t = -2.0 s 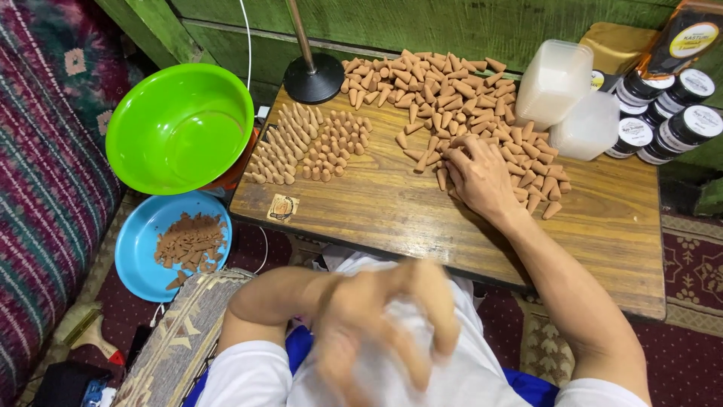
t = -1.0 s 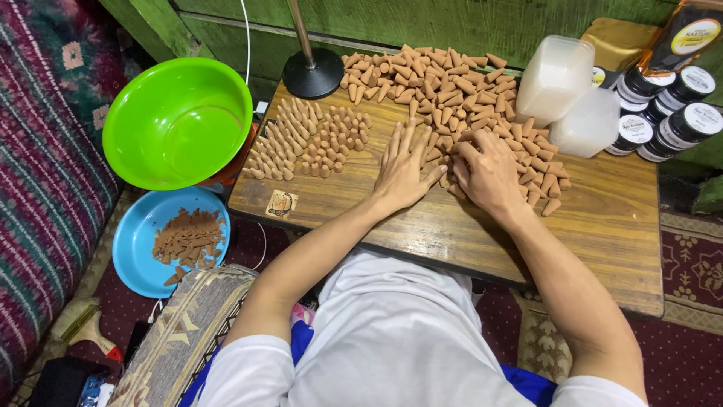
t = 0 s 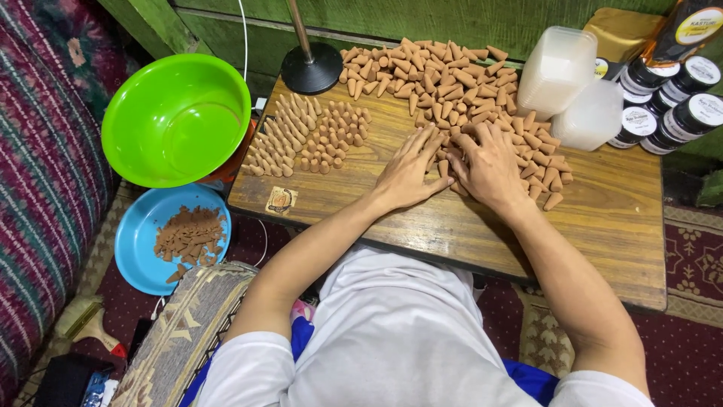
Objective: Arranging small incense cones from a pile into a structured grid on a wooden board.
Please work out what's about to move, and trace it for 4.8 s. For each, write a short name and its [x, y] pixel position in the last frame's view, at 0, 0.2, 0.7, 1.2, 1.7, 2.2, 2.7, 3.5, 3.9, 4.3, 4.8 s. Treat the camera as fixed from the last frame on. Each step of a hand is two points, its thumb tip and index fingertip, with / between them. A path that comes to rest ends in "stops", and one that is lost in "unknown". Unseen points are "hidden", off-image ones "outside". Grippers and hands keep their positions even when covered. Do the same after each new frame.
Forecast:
left hand: [452, 182]/[444, 138] [451, 184]/[444, 139] [441, 170]/[445, 156] [448, 164]/[450, 154] [448, 163]/[451, 154] [446, 157]/[448, 143] [453, 171]/[437, 132] [442, 165]/[446, 142] [450, 159]/[452, 143] [445, 158]/[453, 143] [442, 153]/[450, 148]
right hand: [453, 155]/[457, 140] [453, 153]/[458, 142] [461, 145]/[468, 140] [470, 140]/[474, 135] [470, 138]/[473, 131] [469, 139]/[475, 133] [448, 152]/[456, 124] [460, 148]/[464, 145] [466, 137]/[468, 132] [473, 133]/[469, 117] [465, 137]/[467, 128]

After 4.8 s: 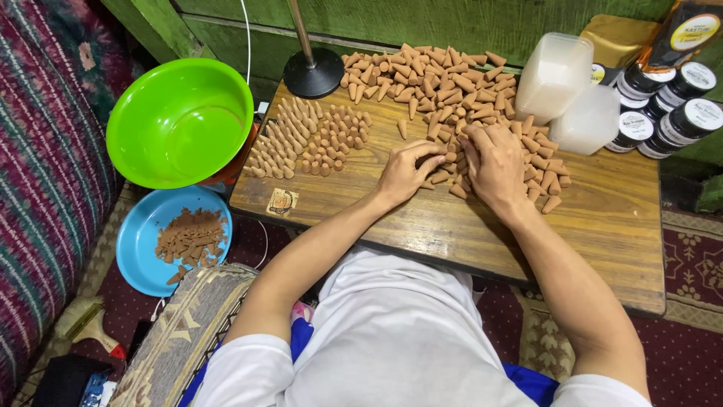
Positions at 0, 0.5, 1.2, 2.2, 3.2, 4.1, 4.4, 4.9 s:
left hand: [441, 158]/[448, 153] [438, 156]/[446, 151] [439, 158]/[438, 152] [454, 180]/[442, 135] [453, 123]/[425, 97] [443, 113]/[416, 95] [436, 108]/[403, 83] [428, 119]/[413, 97]
right hand: [464, 142]/[465, 133] [464, 140]/[468, 127] [464, 140]/[464, 126] [457, 143]/[464, 129] [448, 150]/[465, 126] stops

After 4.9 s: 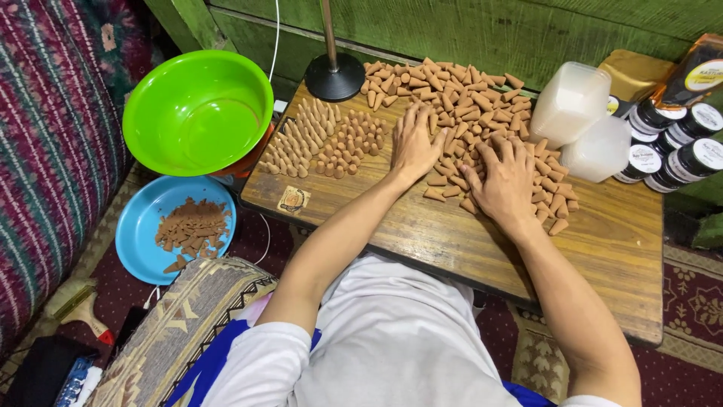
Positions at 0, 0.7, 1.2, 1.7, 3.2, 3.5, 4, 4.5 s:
left hand: [446, 131]/[433, 108] [469, 171]/[446, 140] [490, 154]/[467, 135] [489, 153]/[476, 137] [456, 166]/[460, 161] [462, 161]/[463, 157] [475, 153]/[474, 147] [471, 157]/[475, 148]
right hand: [462, 168]/[480, 146] [467, 168]/[474, 148] [467, 166]/[471, 157] [477, 159]/[477, 158] [476, 176]/[474, 165] [473, 175]/[479, 162] [474, 168]/[483, 164] [476, 168]/[478, 165]

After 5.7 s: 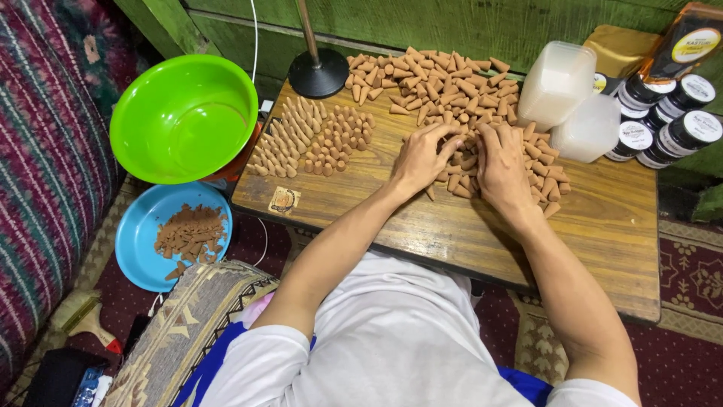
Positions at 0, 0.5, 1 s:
left hand: [457, 145]/[462, 135] [457, 144]/[462, 132] [474, 157]/[474, 138]
right hand: [481, 143]/[478, 133] [479, 148]/[479, 139] [484, 137]/[489, 116]

